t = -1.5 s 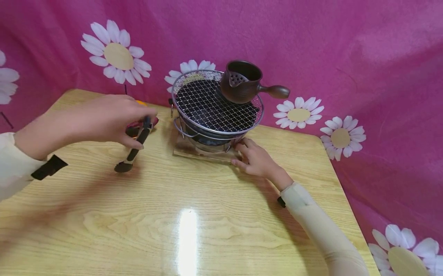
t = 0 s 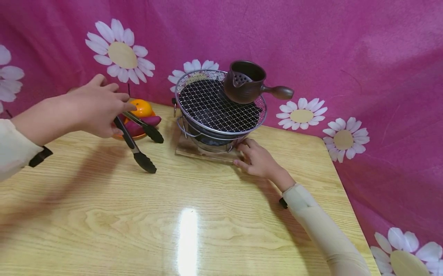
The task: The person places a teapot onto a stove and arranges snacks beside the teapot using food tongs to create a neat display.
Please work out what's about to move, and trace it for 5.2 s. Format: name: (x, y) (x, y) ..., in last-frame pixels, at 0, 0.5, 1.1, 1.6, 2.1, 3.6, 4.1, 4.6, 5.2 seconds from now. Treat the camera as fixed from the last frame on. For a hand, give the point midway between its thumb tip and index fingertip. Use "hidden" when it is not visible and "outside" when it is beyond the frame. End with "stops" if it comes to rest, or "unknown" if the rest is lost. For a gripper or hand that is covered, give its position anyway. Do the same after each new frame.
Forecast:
black-tipped metal food tongs: (128, 126) (127, 127) (123, 116) (109, 98) (101, 83) (105, 88) (97, 88) (89, 89) (93, 100)
left hand: (135, 123) (136, 131) (128, 116) (111, 100) (108, 89) (117, 97) (109, 92) (102, 96) (105, 108)

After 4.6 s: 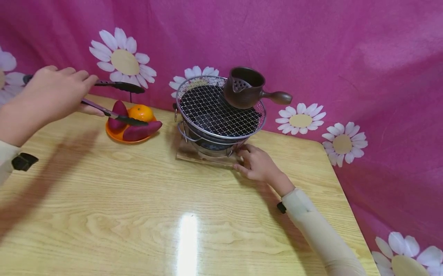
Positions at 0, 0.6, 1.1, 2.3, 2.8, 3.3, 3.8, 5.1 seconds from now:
black-tipped metal food tongs: (93, 94) (97, 105) (96, 108) (98, 112) (98, 114) (94, 113) (91, 113) (89, 112)
left hand: (105, 101) (108, 113) (109, 118) (111, 121) (112, 120) (107, 120) stops

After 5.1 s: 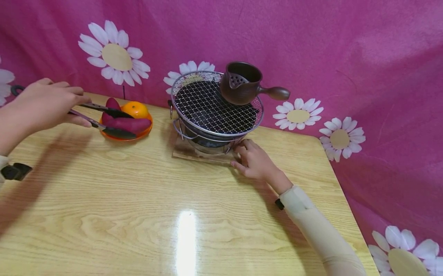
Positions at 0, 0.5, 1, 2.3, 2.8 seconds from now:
black-tipped metal food tongs: (80, 110) (76, 107) (76, 103) (72, 68) (86, 61)
long purple sweet potato: (128, 126) (128, 122) (130, 119) (138, 84) (152, 72)
left hand: (98, 116) (96, 113) (95, 110) (91, 75) (101, 68)

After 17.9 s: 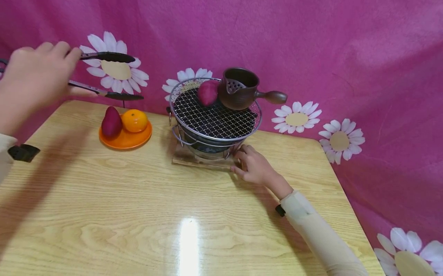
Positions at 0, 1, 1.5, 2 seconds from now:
black-tipped metal food tongs: hidden (69, 93) (66, 100) (63, 102)

